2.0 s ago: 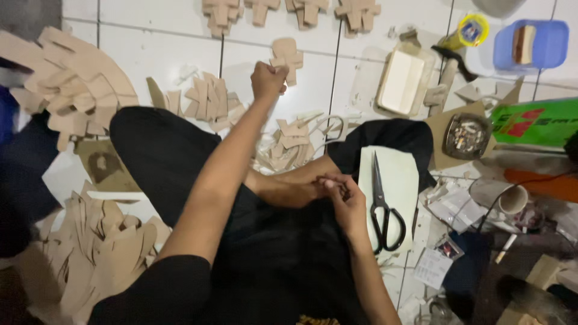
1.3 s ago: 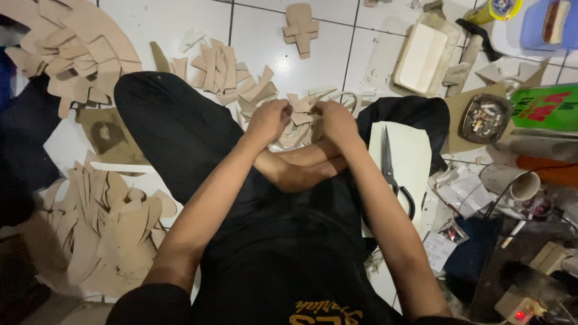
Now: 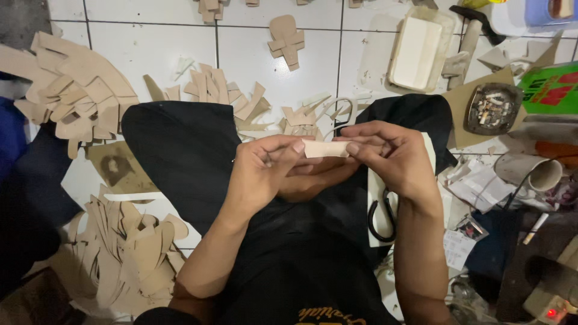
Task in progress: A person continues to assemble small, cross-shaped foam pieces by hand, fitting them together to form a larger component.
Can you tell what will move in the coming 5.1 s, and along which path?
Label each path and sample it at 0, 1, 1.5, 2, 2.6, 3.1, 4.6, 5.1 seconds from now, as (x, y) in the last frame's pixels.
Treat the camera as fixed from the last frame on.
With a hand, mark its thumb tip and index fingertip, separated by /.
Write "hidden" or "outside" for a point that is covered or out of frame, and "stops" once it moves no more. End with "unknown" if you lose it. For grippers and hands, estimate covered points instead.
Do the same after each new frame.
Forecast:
tan cross-shaped foam piece: outside outside outside outside outside outside (331, 87) (320, 108)
short tan foam strip: (325, 149) (359, 115) hidden hidden hidden hidden (379, 124) (361, 157)
left hand: (304, 144)/(312, 142) (291, 58)/(276, 34) (282, 102)/(273, 85) (275, 102)/(272, 92) (271, 105)/(273, 96) (271, 104)/(273, 96) (331, 116)/(327, 109) (332, 133)/(321, 128)
right hand: (350, 146)/(346, 129) (362, 115)/(375, 118) outside outside outside outside (347, 118)/(349, 115) (341, 137)/(344, 129)

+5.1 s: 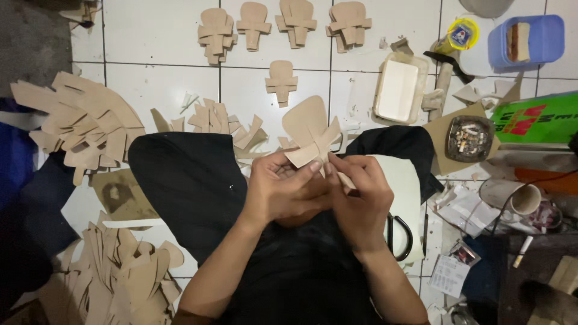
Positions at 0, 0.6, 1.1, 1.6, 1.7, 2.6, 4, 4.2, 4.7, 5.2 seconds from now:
tan cross-shaped foam piece: (312, 138) (308, 134) (312, 141) (312, 141) (314, 143) (327, 144) (343, 143) (338, 149) (333, 149) (338, 153)
short tan foam strip: (347, 181) (345, 166) (355, 179) hidden hidden hidden (359, 170) (356, 173) (350, 180) (344, 187)
left hand: (321, 159)/(311, 156) (316, 158)/(303, 152) (322, 162)/(313, 162) (325, 158)/(320, 157) (323, 159)/(319, 158) (328, 161)/(325, 163) (328, 174)/(327, 163) (327, 177)/(327, 171) (317, 175)/(316, 173) (321, 176)/(321, 173)
right hand: (328, 163)/(330, 156) (319, 172)/(318, 158) (334, 166)/(339, 160) (330, 166)/(332, 157) (329, 165)/(328, 160) (337, 158)/(337, 159) (325, 172)/(338, 159) (327, 170)/(334, 161) (327, 174)/(331, 171) (329, 179)/(326, 175)

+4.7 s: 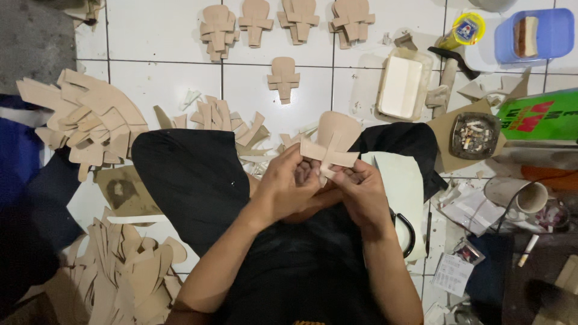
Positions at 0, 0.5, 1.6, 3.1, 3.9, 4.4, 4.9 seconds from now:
tan cross-shaped foam piece: (333, 145) (338, 149) (342, 161) (347, 162) (332, 148) (333, 153) (336, 153)
short tan foam strip: (351, 176) (345, 183) (324, 180) (340, 194) (337, 177) (337, 181) (329, 182)
left hand: (317, 171)/(316, 169) (321, 172)/(321, 169) (309, 173)/(305, 173) (314, 176)/(313, 181) (322, 170)/(311, 178) (322, 178)/(308, 184) (312, 178)/(301, 187)
right hand: (327, 170)/(331, 168) (329, 175)/(326, 172) (333, 184)/(329, 186) (338, 190)/(337, 178) (331, 178)/(332, 168) (334, 180)/(335, 172) (339, 179)/(338, 176)

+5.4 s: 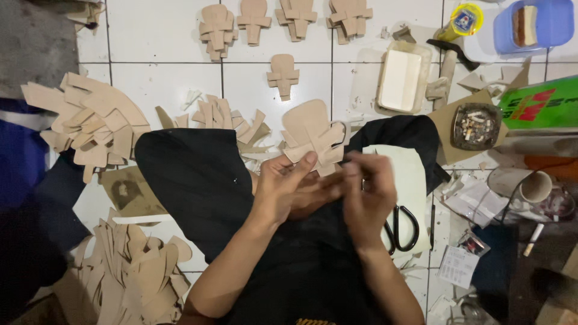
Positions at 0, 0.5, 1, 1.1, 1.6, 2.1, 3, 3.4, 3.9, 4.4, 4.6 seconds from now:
tan cross-shaped foam piece: (312, 136) (316, 143) (305, 150) (308, 154) (309, 152) (313, 150) (314, 163) (312, 161) (306, 155) (310, 149) (309, 143)
short tan foam strip: (325, 159) (324, 164) (314, 169) (314, 175) (315, 172) (319, 173) (316, 186) (314, 181) (309, 176) (312, 169) (314, 163)
left hand: (323, 148)/(319, 164) (318, 164)/(317, 172) (315, 150)/(313, 147) (311, 154)/(312, 149) (312, 147)/(312, 143) (315, 181)/(314, 158) (318, 171)/(313, 156) (311, 170)/(312, 157) (299, 166)/(293, 160) (312, 174)/(290, 134) (310, 173)/(292, 144)
right hand: (354, 160)/(354, 153) (329, 164)/(334, 162) (323, 168)/(331, 165) (330, 167)/(337, 163) (332, 164)/(339, 164) (326, 164)/(332, 165) (324, 164)/(328, 166) (322, 160)/(326, 161) (322, 169)/(327, 153) (324, 167)/(333, 161) (324, 162)/(335, 150)

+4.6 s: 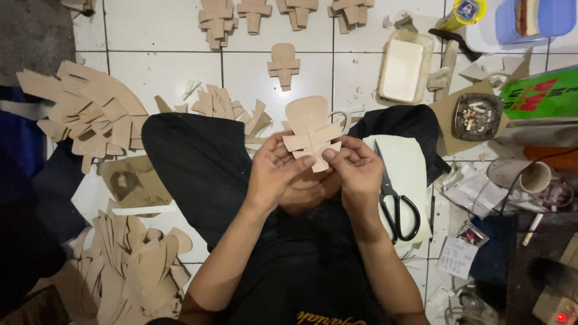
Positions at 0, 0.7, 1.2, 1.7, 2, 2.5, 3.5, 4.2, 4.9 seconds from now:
tan cross-shaped foam piece: (312, 132) (315, 126) (325, 96) (280, 76) (274, 85) (272, 64) hidden hidden hidden
short tan foam strip: (317, 152) (319, 144) (327, 115) (286, 94) (281, 104) (278, 80) hidden hidden hidden
stack of tan cross-shaped foam pieces: (298, 8) (298, 8) (298, 8) (298, 8) outside outside outside (298, 4) (298, 4)
short tan foam strip: hidden hidden hidden hidden hidden hidden hidden (293, 132) (308, 124)
left hand: (313, 161)/(295, 132) (323, 141)/(314, 137) (321, 109)/(317, 98) (277, 85)/(275, 79) (265, 101)/(267, 96) (265, 74)/(266, 69) (267, 71)/(268, 66) (290, 145)/(284, 136) (299, 117)/(294, 118)
right hand: (326, 151)/(338, 139) (316, 146)/(329, 135) (324, 116)/(331, 110) (306, 34)/(322, 28) (285, 12)/outside (306, 15)/outside (288, 32)/(299, 2) (307, 139)/(304, 125) (320, 130)/(310, 120)

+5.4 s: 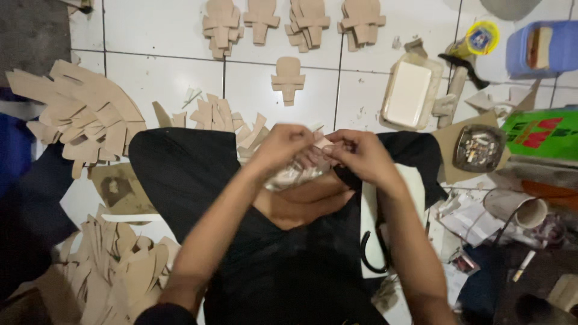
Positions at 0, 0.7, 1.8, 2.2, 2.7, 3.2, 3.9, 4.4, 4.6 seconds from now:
tan cross-shaped foam piece: (312, 18) (311, 12) (336, 182) (335, 186) (326, 194) (328, 191) (330, 202) (304, 179) (315, 192)
short tan foam strip: (322, 143) (325, 189) (380, 193) (354, 205) (358, 208) (339, 208) (349, 222) (382, 219) (337, 205)
left hand: (319, 138)/(318, 145) (318, 33)/(311, 37) (334, 192)/(330, 176) (328, 195)/(315, 188) (326, 205)/(316, 183) (319, 195)/(316, 185) (321, 205)/(318, 188) (306, 189)/(299, 174) (316, 198)/(308, 178)
right hand: (325, 154)/(323, 140) (325, 192)/(325, 191) (343, 190)/(356, 178) (327, 197)/(332, 195) (323, 203)/(327, 194) (318, 206)/(321, 200) (316, 211)/(320, 202) (367, 225)/(367, 188) (334, 210)/(331, 199)

